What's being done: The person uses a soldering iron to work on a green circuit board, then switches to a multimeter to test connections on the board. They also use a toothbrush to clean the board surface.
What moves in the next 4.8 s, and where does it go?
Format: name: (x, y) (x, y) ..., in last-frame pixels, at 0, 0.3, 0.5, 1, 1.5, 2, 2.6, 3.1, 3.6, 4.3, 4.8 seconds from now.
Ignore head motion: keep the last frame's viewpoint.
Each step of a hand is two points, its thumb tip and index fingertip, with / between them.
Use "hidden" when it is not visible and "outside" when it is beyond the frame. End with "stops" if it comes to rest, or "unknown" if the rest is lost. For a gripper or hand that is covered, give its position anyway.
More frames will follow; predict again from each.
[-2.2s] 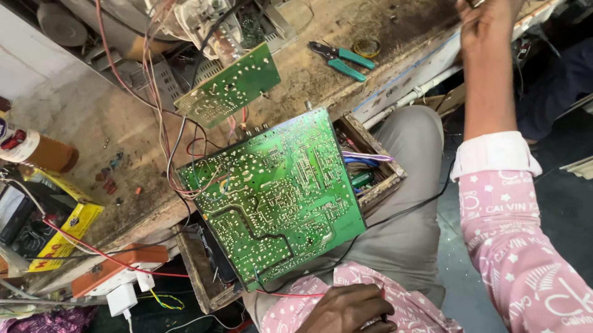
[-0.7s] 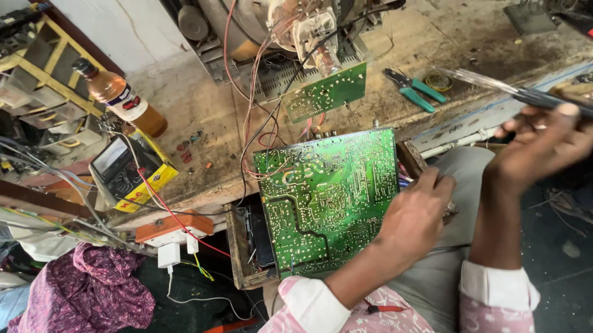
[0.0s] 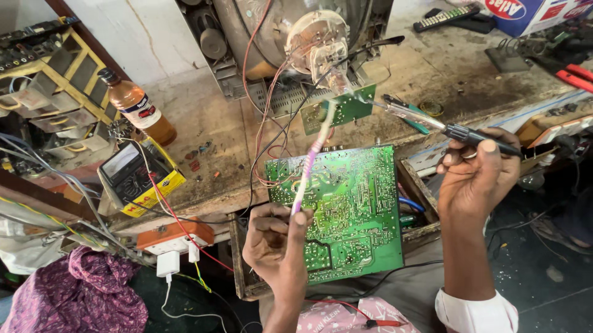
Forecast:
black-handled soldering iron: (449, 131) (447, 126) (451, 125) (458, 114) (465, 109) (469, 106) (467, 106) (459, 114) (452, 116) (449, 109) (498, 117)
pink and white toothbrush: (310, 161) (301, 162) (288, 160) (290, 173) (286, 181) (294, 174) (317, 155) (333, 140) (330, 134) (331, 131) (337, 151)
left hand: (298, 214)/(287, 219) (284, 215)/(277, 221) (281, 215)/(276, 217) (297, 212)/(286, 200) (307, 212)/(300, 193) (310, 208)/(305, 188) (314, 181)/(328, 179) (328, 160)/(326, 155) (327, 154)/(333, 160) (326, 148)/(331, 146) (326, 171)/(329, 173)
right hand: (490, 144)/(487, 137) (490, 138)/(484, 137) (492, 137)/(486, 132) (499, 127)/(494, 120) (504, 119)/(504, 110) (509, 113)/(505, 111) (513, 122)/(508, 113) (500, 132)/(498, 125) (485, 126)/(480, 123) (487, 122)/(481, 119) (551, 142)/(532, 140)

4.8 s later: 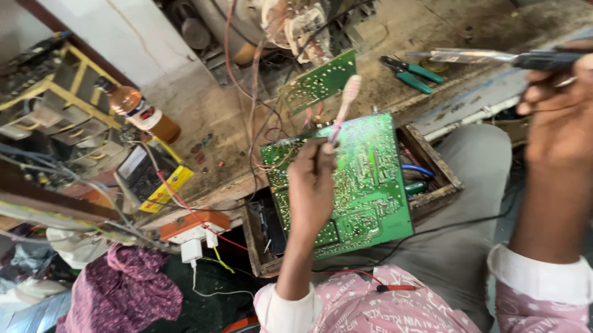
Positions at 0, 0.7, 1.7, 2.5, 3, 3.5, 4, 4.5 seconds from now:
black-handled soldering iron: (519, 60) (501, 71) (480, 69) (464, 74) (467, 61) (457, 62) stops
pink and white toothbrush: (338, 125) (310, 150) (317, 140) (326, 141) (326, 134) (327, 110) (322, 103) (319, 103)
left hand: (328, 147)/(333, 148) (306, 165)/(314, 168) (312, 160)/(318, 156) (320, 161)/(325, 157) (319, 150)/(324, 149) (318, 132)/(320, 127) (310, 123)/(311, 117) (308, 123)/(309, 120)
right hand: (583, 81)/(560, 81) (523, 77)/(522, 73) (532, 75)/(526, 73) (504, 86)/(501, 72) (507, 64)/(507, 62) (500, 71)/(497, 67) (500, 70)/(496, 68) (496, 68)/(493, 70)

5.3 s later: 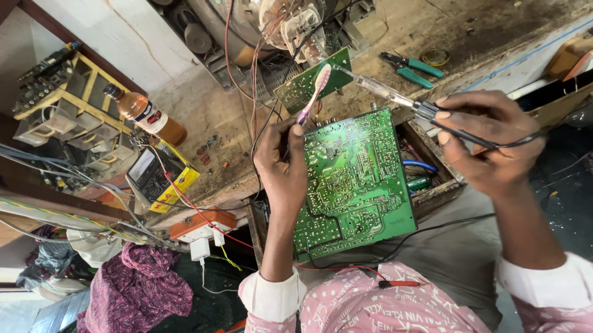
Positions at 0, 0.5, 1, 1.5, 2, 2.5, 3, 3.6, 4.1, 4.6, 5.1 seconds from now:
black-handled soldering iron: (422, 109) (430, 86) (428, 80) (427, 82) (510, 55) (506, 97) (541, 80) (486, 59) (449, 123) (400, 130) (402, 130)
pink and white toothbrush: (307, 109) (308, 110) (309, 97) (311, 95) (321, 121) (296, 151) (298, 160) (304, 163) (298, 160) stops
left hand: (296, 127)/(298, 126) (299, 125)/(299, 122) (298, 115)/(294, 113) (297, 114)/(292, 112) (302, 132)/(299, 132) (286, 163)/(282, 166) (287, 176)/(284, 179) (295, 176)/(292, 178) (291, 175)/(288, 175) stops
right hand: (442, 131)/(445, 114) (470, 103)/(453, 92) (465, 93)/(448, 82) (460, 100)/(444, 85) (496, 102)/(490, 81) (538, 117)/(533, 104) (569, 99)/(566, 88) (496, 64)/(494, 56) (468, 150)/(476, 132) (414, 157)/(419, 138) (415, 157)/(420, 136)

